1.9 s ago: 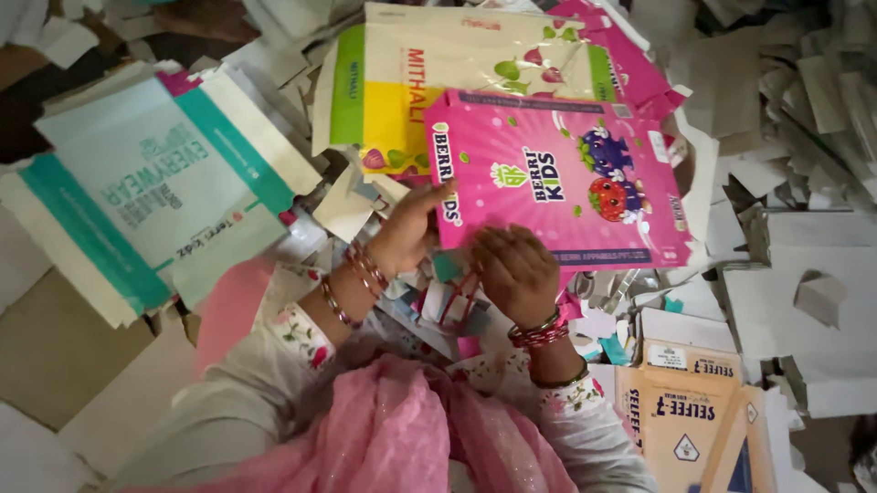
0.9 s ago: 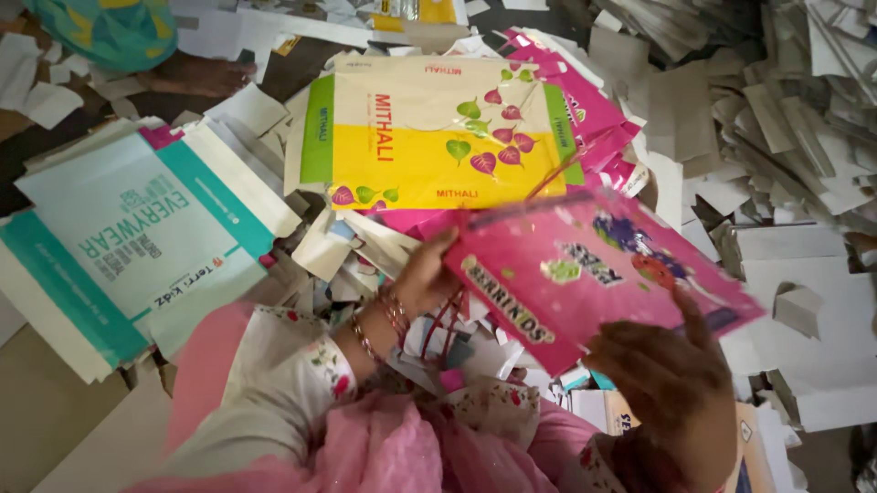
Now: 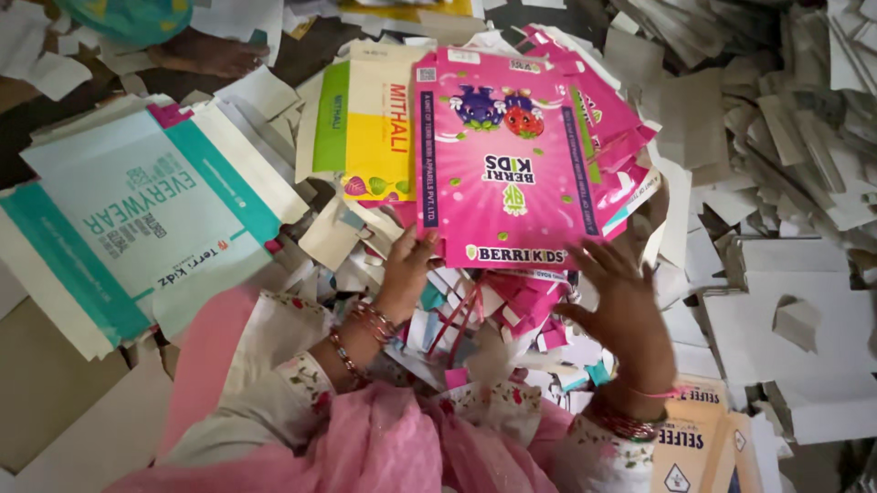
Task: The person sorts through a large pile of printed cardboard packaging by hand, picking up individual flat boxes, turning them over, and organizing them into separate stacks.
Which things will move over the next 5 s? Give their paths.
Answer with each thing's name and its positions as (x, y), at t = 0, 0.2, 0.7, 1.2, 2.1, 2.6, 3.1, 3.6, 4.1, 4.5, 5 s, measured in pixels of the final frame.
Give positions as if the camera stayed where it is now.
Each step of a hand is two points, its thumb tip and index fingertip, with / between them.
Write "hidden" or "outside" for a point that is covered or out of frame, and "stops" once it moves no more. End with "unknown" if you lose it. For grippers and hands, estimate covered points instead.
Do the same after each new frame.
pink Berri Kids flat boxes: (504, 157) (516, 167) (511, 167) (501, 168) (522, 195) (498, 191) (533, 200) (517, 187) (497, 246) (494, 241) (498, 269)
left hand: (435, 238)/(444, 230) (440, 234)/(446, 237) (461, 256)/(453, 237) (429, 266)/(443, 265) (431, 253)/(430, 269) (441, 295)/(427, 319) (347, 276)/(355, 258) (385, 261)/(376, 232) (396, 263)/(410, 229) (378, 242)/(391, 221) (389, 242)/(403, 229)
right hand: (557, 310)/(570, 249) (492, 288)/(478, 236) (488, 282)/(475, 237) (483, 290)/(473, 243) (435, 305)/(437, 245) (443, 316)/(438, 241) (460, 300)/(469, 233) (444, 302)/(444, 246) (546, 285)/(565, 245) (641, 242)/(634, 234) (642, 244)/(627, 237)

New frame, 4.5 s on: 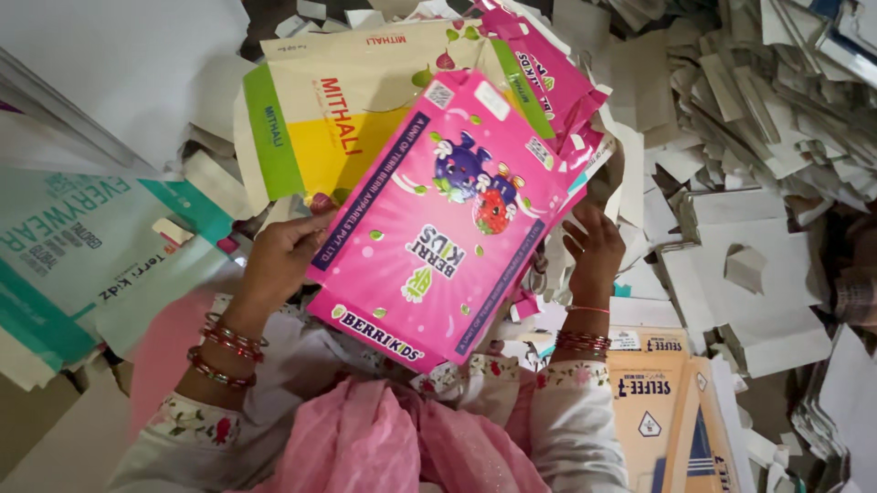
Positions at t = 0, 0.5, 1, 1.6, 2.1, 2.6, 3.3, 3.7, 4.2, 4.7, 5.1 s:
pink Berri Kids flat boxes: (445, 226) (452, 254) (461, 195) (409, 127) (332, 125) (296, 135) (333, 158) (340, 136) (346, 166) (327, 138) (354, 161)
left hand: (322, 236)/(335, 213) (330, 235)/(346, 221) (209, 237)/(250, 164) (428, 250)/(445, 238) (403, 231)/(382, 187) (401, 217)/(388, 185) (434, 263)/(438, 257) (444, 266)/(445, 266) (436, 259)/(442, 269) (410, 227)/(419, 223) (396, 269)/(400, 272)
right hand: (594, 214)/(588, 207) (595, 216)/(581, 210) (602, 219)/(605, 201) (499, 226)/(516, 202) (419, 281)/(416, 264) (444, 252)/(432, 242) (429, 287)/(430, 280) (436, 296)/(441, 295) (421, 304)/(434, 324) (447, 331)/(451, 329) (535, 241)/(541, 215)

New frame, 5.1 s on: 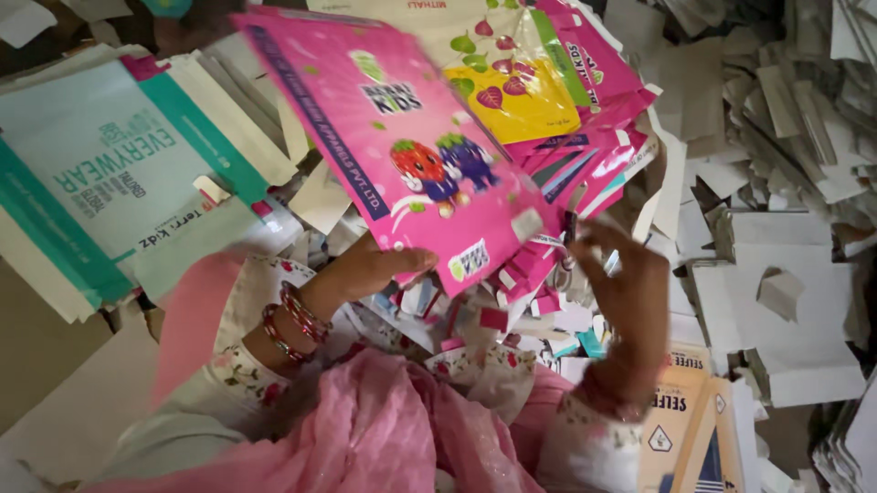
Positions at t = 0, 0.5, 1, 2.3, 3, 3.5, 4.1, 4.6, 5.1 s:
pink Berri Kids flat boxes: (404, 144) (445, 169) (434, 144) (394, 143) (425, 98) (430, 109) (452, 138) (485, 162) (518, 165)
left hand: (430, 257)/(433, 261) (412, 265)/(416, 261) (315, 169)/(348, 164) (431, 246)/(435, 258) (395, 221)/(396, 206) (386, 233)/(386, 208) (357, 239)/(351, 194) (328, 211)/(337, 172) (308, 177)/(343, 140)
right hand: (575, 248)/(585, 223) (554, 230)/(554, 217) (511, 237)/(504, 223) (436, 257)/(433, 278) (396, 394)/(393, 381) (607, 247)/(618, 220) (613, 232)/(601, 218) (598, 259)/(602, 219) (647, 258)/(643, 227)

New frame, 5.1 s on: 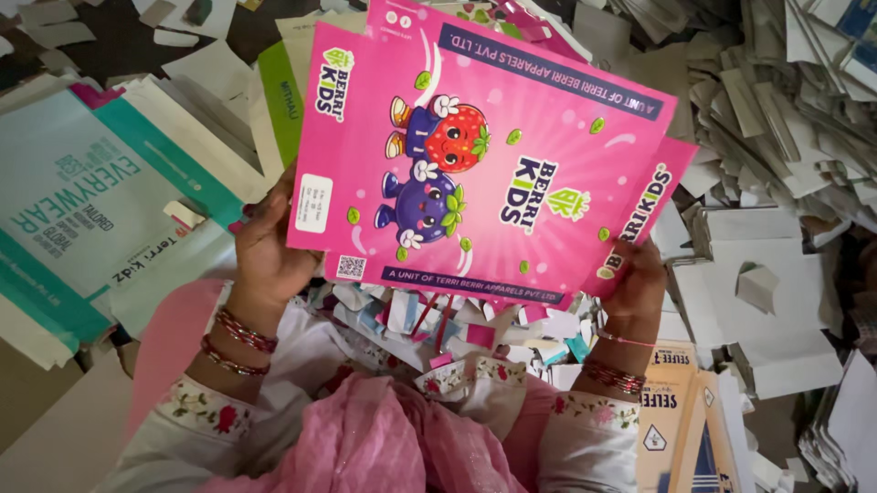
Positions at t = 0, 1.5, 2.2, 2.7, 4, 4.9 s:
pink Berri Kids flat boxes: (486, 164) (458, 151) (456, 158) (445, 152) (466, 178) (463, 175)
left hand: (278, 196)/(310, 156) (326, 205)/(339, 181) (375, 234)/(362, 192) (365, 227)/(344, 185) (343, 249)/(355, 229) (319, 204)/(349, 212)
right hand: (622, 242)/(615, 213) (454, 284)/(422, 258) (491, 248)/(509, 209) (503, 231)/(519, 200) (545, 242)/(532, 230) (564, 218)/(525, 200)

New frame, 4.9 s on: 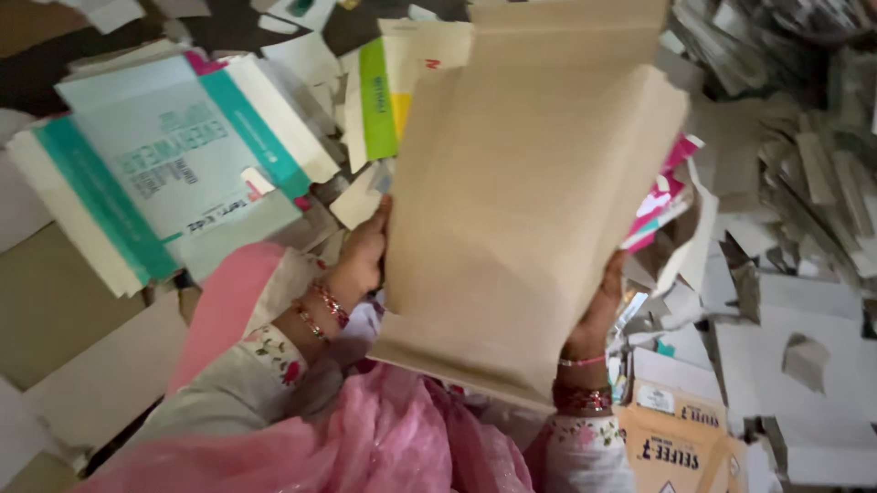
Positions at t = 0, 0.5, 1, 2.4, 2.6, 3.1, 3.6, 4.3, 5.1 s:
pink Berri Kids flat boxes: (528, 199) (743, 217) (576, 190) (457, 179) (457, 180) (490, 204) (480, 191) (487, 165) (474, 98)
left hand: (385, 199)/(408, 211) (437, 236)/(433, 202) (494, 373)/(520, 313) (464, 247)/(463, 211) (474, 239)/(479, 193) (468, 219)/(481, 174) (428, 215)/(396, 145) (403, 265)/(409, 256) (364, 231)/(367, 220)
right hand: (622, 259)/(584, 234) (670, 366)/(700, 297) (483, 364)/(496, 313) (578, 266)/(588, 224) (560, 278)/(575, 235) (524, 275)/(538, 242) (570, 278)/(577, 237) (636, 313)/(639, 236) (466, 285)/(496, 245)

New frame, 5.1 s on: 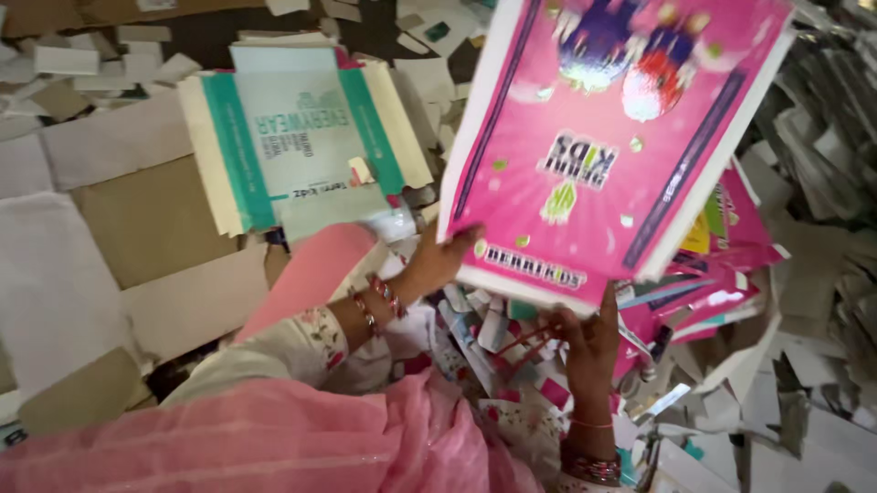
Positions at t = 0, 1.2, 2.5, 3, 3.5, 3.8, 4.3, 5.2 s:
pink Berri Kids flat boxes: (603, 144) (336, 137) stops
yellow and green Mithali flat box: (706, 219) (706, 219) (706, 219) (706, 219) (621, 152) (653, 169) (640, 246) (730, 322)
left hand: (477, 235)/(480, 226) (262, 188)/(230, 181) (508, 184)/(505, 191) (508, 207)/(511, 192) (521, 198)/(520, 199) (533, 192)/(537, 194) (565, 333)/(552, 353) (544, 241)/(576, 234)
right hand: (564, 309)/(603, 282) (532, 320)/(535, 299) (531, 321)/(530, 305) (534, 314)/(535, 296) (548, 308)/(546, 292) (579, 312)/(575, 288) (626, 325)/(600, 308) (770, 415)/(755, 383)

